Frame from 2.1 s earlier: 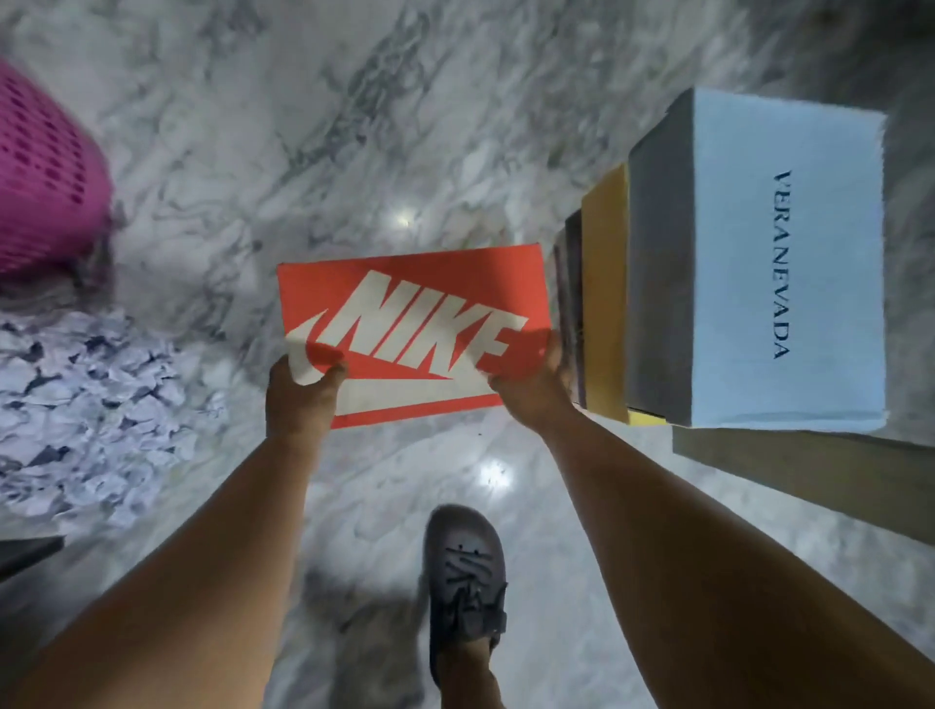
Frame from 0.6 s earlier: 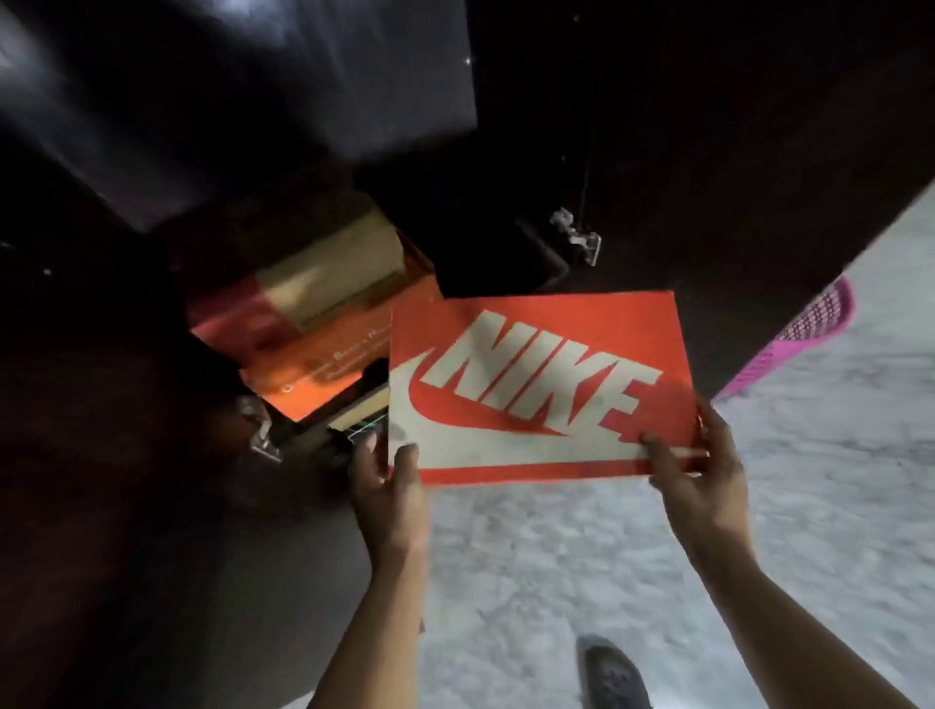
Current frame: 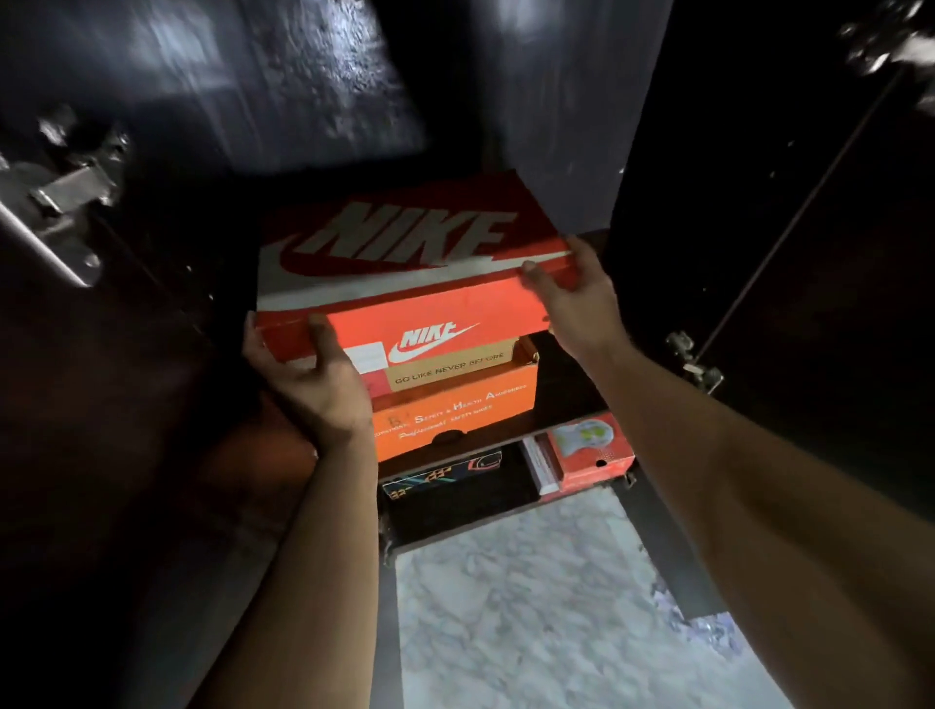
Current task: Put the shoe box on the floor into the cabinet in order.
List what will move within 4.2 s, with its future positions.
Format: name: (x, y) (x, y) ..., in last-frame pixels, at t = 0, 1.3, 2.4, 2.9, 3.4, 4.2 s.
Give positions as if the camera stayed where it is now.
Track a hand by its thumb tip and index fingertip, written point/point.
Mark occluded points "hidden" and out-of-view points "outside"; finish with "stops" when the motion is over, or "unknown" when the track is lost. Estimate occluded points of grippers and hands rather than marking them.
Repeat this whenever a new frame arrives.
red Nike shoe box: (409, 270) hidden hidden (393, 250) stops
light blue Veranevada shoe box: outside outside outside outside (650, 384) (606, 325)
left hand: (317, 322)/(260, 321) outside outside outside (632, 449)/(596, 432) (613, 442)/(573, 433)
right hand: (524, 268)/(549, 242) outside outside outside (719, 433)/(721, 428) (666, 428)/(688, 406)

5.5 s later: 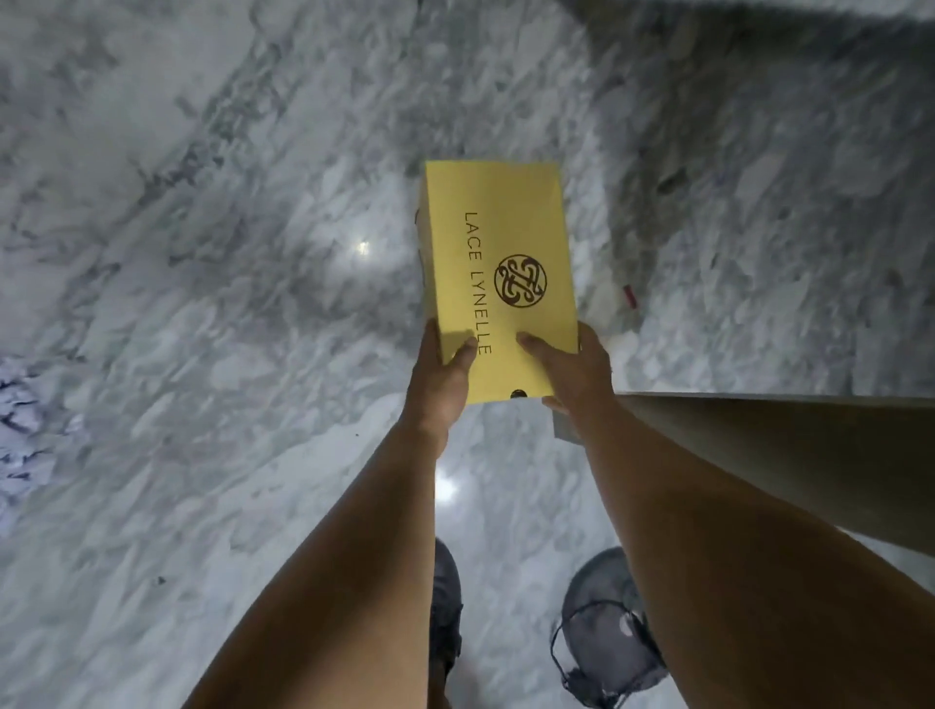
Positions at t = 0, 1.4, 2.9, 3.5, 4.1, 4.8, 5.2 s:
black Skechers shoe box: hidden hidden hidden (460, 268) (420, 291) hidden hidden

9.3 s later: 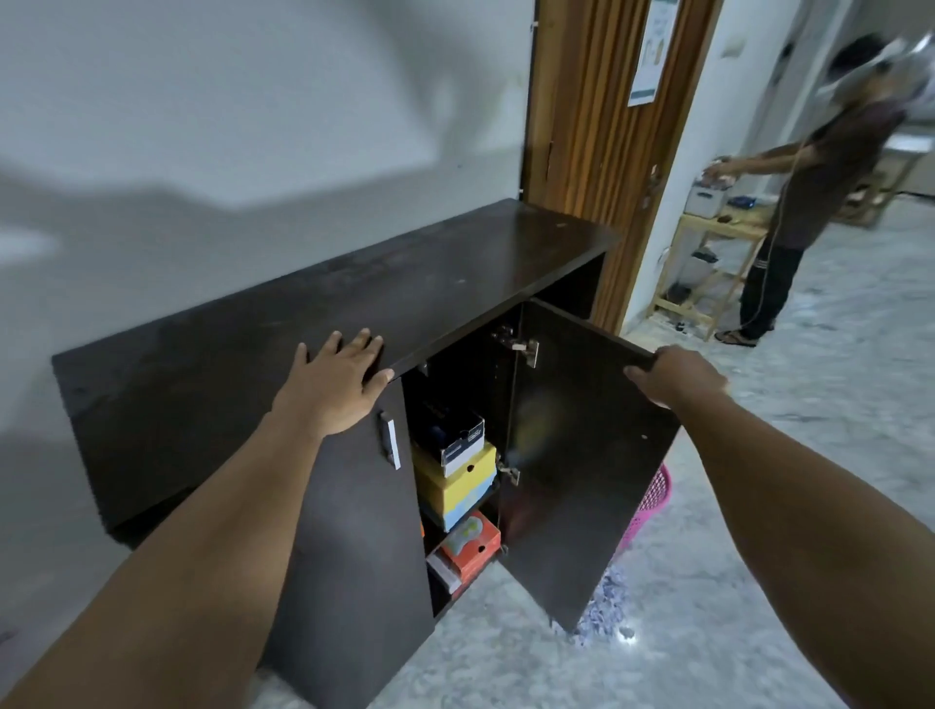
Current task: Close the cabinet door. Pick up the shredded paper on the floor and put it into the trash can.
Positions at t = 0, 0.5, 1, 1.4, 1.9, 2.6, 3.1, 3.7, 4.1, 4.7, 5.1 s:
dark brown cabinet door: (577, 453) (499, 462) (472, 470) (459, 458) (465, 424) (465, 424) (465, 424) hidden hidden hidden hidden
shredded white paper: (602, 607) (602, 607) (602, 607) (602, 607) (602, 607) (602, 607) (602, 607) (581, 592) (590, 589) (597, 592) (623, 503)
left hand: (386, 368)/(378, 335) (381, 367)/(379, 337) (381, 365)/(379, 335) (381, 366)/(378, 336) (388, 365)/(381, 333) (639, 480)/(625, 459) (592, 587)/(584, 558) (576, 590)/(584, 569) (586, 583)/(592, 563) (597, 582)/(595, 569) (611, 498)/(609, 485)
right hand: (626, 369)/(662, 376) (505, 432)/(501, 417) (463, 407)/(460, 401) (409, 415)/(434, 378) (463, 450)/(505, 418) (697, 528)/(716, 511) (630, 592)/(639, 583) (588, 593)/(601, 574) (609, 582)/(611, 577) (624, 587)/(627, 592) (652, 511)/(654, 521)

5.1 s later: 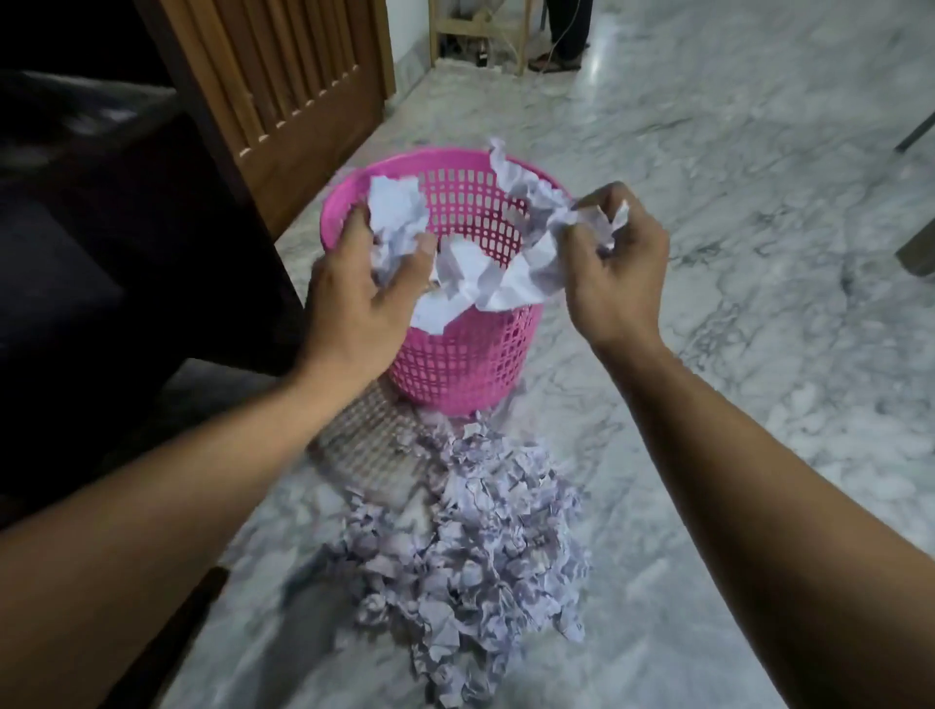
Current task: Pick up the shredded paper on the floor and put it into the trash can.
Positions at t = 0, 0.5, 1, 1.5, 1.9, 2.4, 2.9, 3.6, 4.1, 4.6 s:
shredded white paper: (475, 263) (465, 553) (465, 553) (476, 543) (480, 547) (426, 177) (484, 567) (486, 560) (494, 565) (502, 304)
left hand: (420, 233)/(402, 201) (460, 255)/(443, 235) (450, 379)/(448, 350) (442, 602)/(444, 542) (431, 537)/(444, 523) (360, 146)/(376, 131) (461, 262)/(462, 239) (505, 670)/(477, 568) (479, 604)/(471, 582) (444, 320)/(447, 310)
right hand: (572, 231)/(589, 258) (487, 210)/(482, 197) (578, 258)/(555, 244) (495, 573)/(504, 535) (525, 508)/(531, 518) (523, 144)/(516, 163) (598, 215)/(578, 209) (493, 637)/(507, 576) (531, 581)/(538, 570) (569, 249)/(586, 243)

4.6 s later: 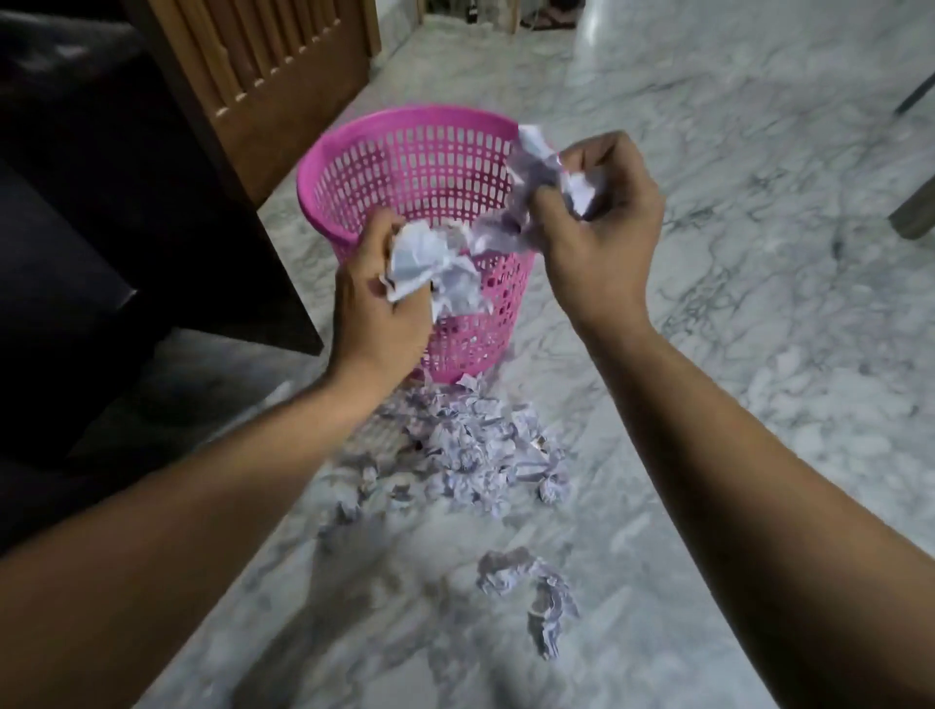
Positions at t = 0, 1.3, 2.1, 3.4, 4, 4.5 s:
shredded white paper: (475, 246) (473, 454) (482, 445) (484, 468) (506, 536) (497, 466)
left hand: (420, 269)/(422, 258) (451, 558)/(421, 487) (461, 485)/(468, 453) (463, 219)/(454, 197) (482, 581)/(487, 529) (493, 504)/(507, 482)
right hand: (547, 193)/(563, 186) (487, 587)/(505, 572) (501, 482)/(508, 459) (503, 146)/(502, 118) (549, 536)/(545, 533) (507, 569)/(515, 559)

